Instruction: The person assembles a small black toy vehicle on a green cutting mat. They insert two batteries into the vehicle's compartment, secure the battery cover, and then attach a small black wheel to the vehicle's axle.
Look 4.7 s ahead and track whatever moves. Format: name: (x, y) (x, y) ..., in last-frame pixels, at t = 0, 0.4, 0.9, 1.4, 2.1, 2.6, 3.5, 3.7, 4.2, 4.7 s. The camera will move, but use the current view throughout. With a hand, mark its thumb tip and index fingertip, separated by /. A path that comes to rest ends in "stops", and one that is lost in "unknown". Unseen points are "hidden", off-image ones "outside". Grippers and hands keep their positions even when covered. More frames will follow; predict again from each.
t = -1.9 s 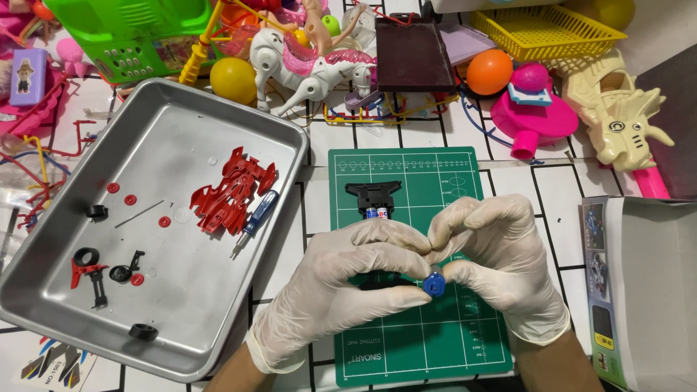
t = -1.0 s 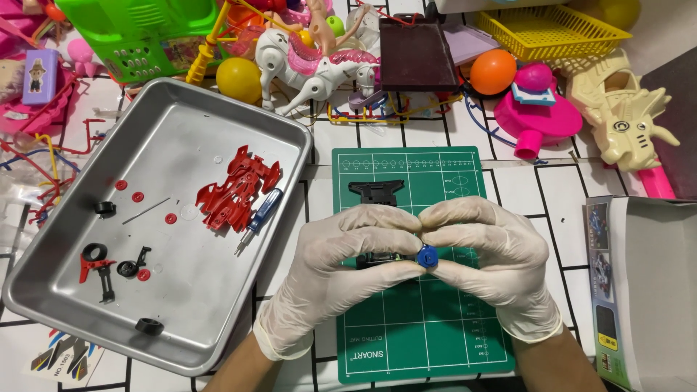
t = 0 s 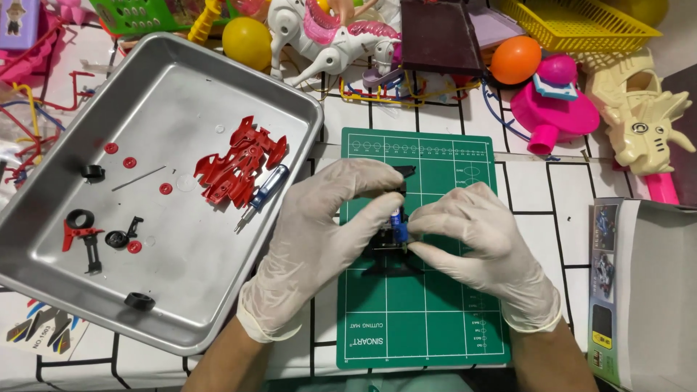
black toy car chassis: (390, 225) (381, 220) (383, 220) (384, 221) (382, 221) (384, 223) (405, 220) (407, 219) (409, 222) (411, 224)
small motor with blue cap: (401, 232) (384, 242) (384, 241) (384, 241) (384, 241) (387, 241) (400, 248) (403, 247) (407, 246) (410, 250)
blue and white AA battery: (394, 208) (394, 208) (394, 208) (394, 208) (394, 208) (394, 208) (408, 210) (407, 211) (410, 212) (411, 216)
left hand: (399, 197)/(398, 185) (388, 227)/(355, 224) (387, 236)/(359, 231) (379, 237)/(359, 243) (370, 235)/(355, 247) (383, 239)/(364, 209) (407, 249)/(386, 215) (410, 251)/(390, 214) (422, 225)/(400, 219) (423, 224)/(398, 231)
right hand: (405, 241)/(411, 227) (392, 250)/(387, 238) (393, 249)/(381, 237) (404, 241)/(391, 250) (398, 239)/(395, 248) (399, 240)/(400, 249) (447, 204)/(453, 185) (429, 216)/(442, 180) (427, 221)/(443, 193) (424, 219)/(442, 197)

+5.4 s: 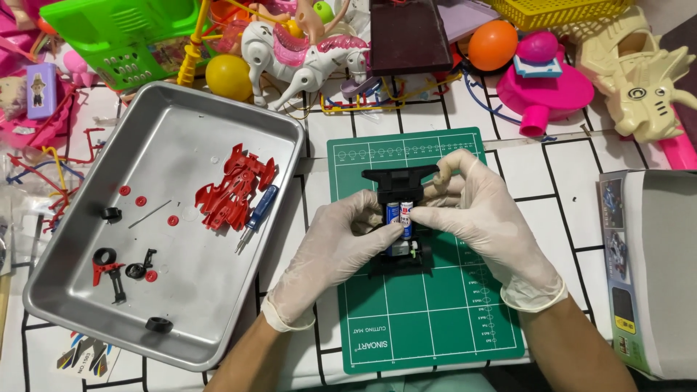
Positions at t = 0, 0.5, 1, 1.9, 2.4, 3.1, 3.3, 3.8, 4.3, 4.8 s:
black toy car chassis: (400, 221) (401, 227) (399, 231) (399, 236) (399, 236) (408, 237) (406, 235) (402, 236) (406, 237) (409, 241)
small motor with blue cap: (399, 248) (400, 258) (399, 261) (397, 264) (398, 266) (402, 270) (402, 268) (400, 268) (402, 268) (404, 274)
blue and white AA battery: (406, 220) (407, 225) (406, 229) (406, 232) (406, 232) (415, 234) (412, 233) (409, 232) (414, 233) (416, 238)
blue and white AA battery: (393, 220) (394, 225) (393, 229) (393, 232) (393, 232) (401, 233) (398, 231) (395, 233) (399, 233) (402, 237)
left hand: (411, 227)/(400, 220) (416, 238)/(397, 227) (412, 243)/(391, 239) (410, 245)/(393, 240) (407, 245)/(390, 240) (418, 249)/(402, 237) (415, 247)/(398, 236) (413, 246)/(394, 242) (413, 247)/(398, 237) (420, 251)/(404, 240)
right hand: (409, 216)/(435, 184) (408, 214)/(438, 179) (401, 218)/(430, 182) (395, 216)/(426, 177) (398, 214)/(427, 176) (410, 215)/(427, 167) (413, 213)/(424, 168) (414, 210)/(425, 177) (420, 211)/(430, 172) (426, 218)/(427, 177)

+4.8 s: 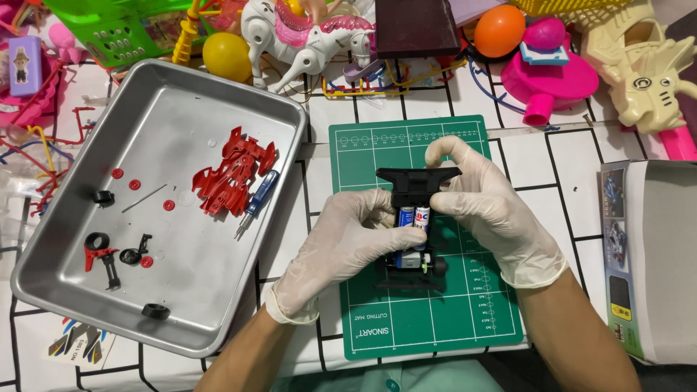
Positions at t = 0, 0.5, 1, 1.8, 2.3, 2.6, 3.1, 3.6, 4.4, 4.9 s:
right hand: (431, 205)/(432, 164) (435, 210)/(431, 167) (432, 210)/(426, 170) (425, 207)/(425, 159) (419, 214)/(432, 160) (418, 215)/(430, 157) (412, 209)/(429, 154) (410, 211)/(425, 158) (403, 197)/(411, 159) (404, 196)/(410, 156)

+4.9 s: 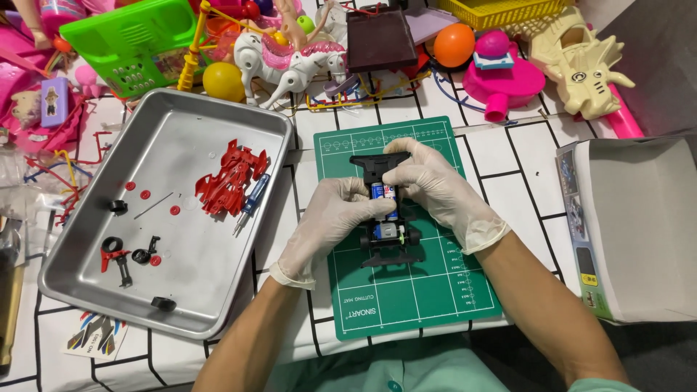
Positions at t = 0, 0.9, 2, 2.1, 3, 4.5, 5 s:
left hand: (403, 208)/(384, 208) (394, 200)/(376, 202) (396, 210)/(379, 207) (395, 210)/(380, 208) (400, 204)/(386, 196) (396, 214)/(383, 206) (391, 214)/(353, 167)
right hand: (379, 179)/(384, 148) (384, 176)/(383, 142) (375, 184)/(381, 145) (372, 185)/(380, 149) (385, 178)/(387, 136) (379, 189)/(385, 146) (382, 195)/(386, 163)

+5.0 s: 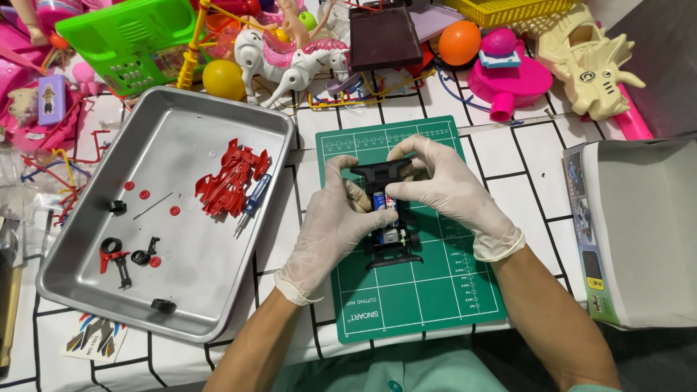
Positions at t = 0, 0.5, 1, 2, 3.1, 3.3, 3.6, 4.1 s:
small motor with blue cap: (389, 236) (379, 228) (379, 227) (379, 226) (383, 241) (383, 239) (384, 238) (379, 229)
left hand: (395, 217)/(356, 168) (383, 187)/(327, 138) (383, 214)/(352, 151) (383, 210)/(354, 154) (400, 230)/(378, 183) (401, 229)/(378, 183) (403, 228)/(385, 189) (391, 213)/(373, 180)
right hand: (385, 196)/(390, 164) (395, 156)/(401, 136) (389, 170)/(389, 155) (390, 174)/(389, 158) (397, 175)/(396, 168) (394, 181)/(394, 166) (389, 193)/(391, 163) (400, 169)/(392, 139)

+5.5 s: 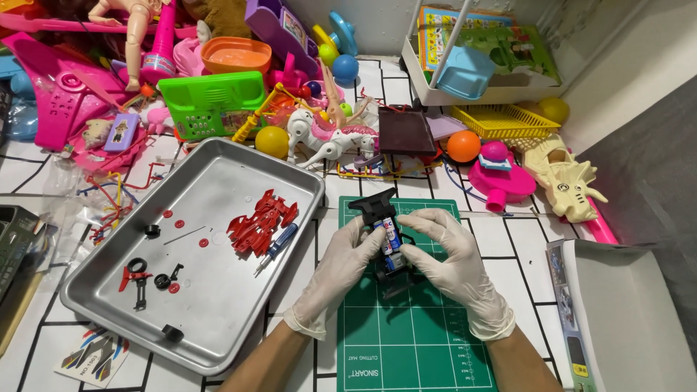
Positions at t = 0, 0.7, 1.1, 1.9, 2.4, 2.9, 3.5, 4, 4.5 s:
black toy car chassis: (388, 244) (399, 265) (392, 249) (396, 252) (392, 249) (391, 255) (387, 256) (399, 268) (410, 243)
small motor with blue cap: (394, 262) (399, 282) (398, 268) (401, 274) (397, 268) (392, 275) (391, 277) (401, 279) hidden
blue and white AA battery: (392, 234) (404, 256) (412, 240) (431, 241) (444, 242) (457, 229) (356, 184) (336, 186) (323, 187)
blue and white AA battery: (382, 238) (394, 256) (388, 246) (393, 245) (414, 234) (441, 213) (305, 195) (265, 202) (235, 207)
left hand: (393, 222)/(398, 216) (392, 234)/(404, 237) (387, 229)/(394, 222) (393, 236)/(397, 225) (383, 235)/(387, 227) (380, 239)/(385, 232) (375, 235)/(377, 223) (389, 239)/(386, 240) (398, 230)/(398, 222)
right hand: (402, 243)/(397, 217) (400, 254)/(403, 241) (407, 232)/(411, 214) (395, 259)/(394, 248) (413, 241)/(411, 231) (449, 202)/(436, 195) (345, 213)/(321, 178) (291, 197)/(289, 197) (158, 308)/(140, 299)

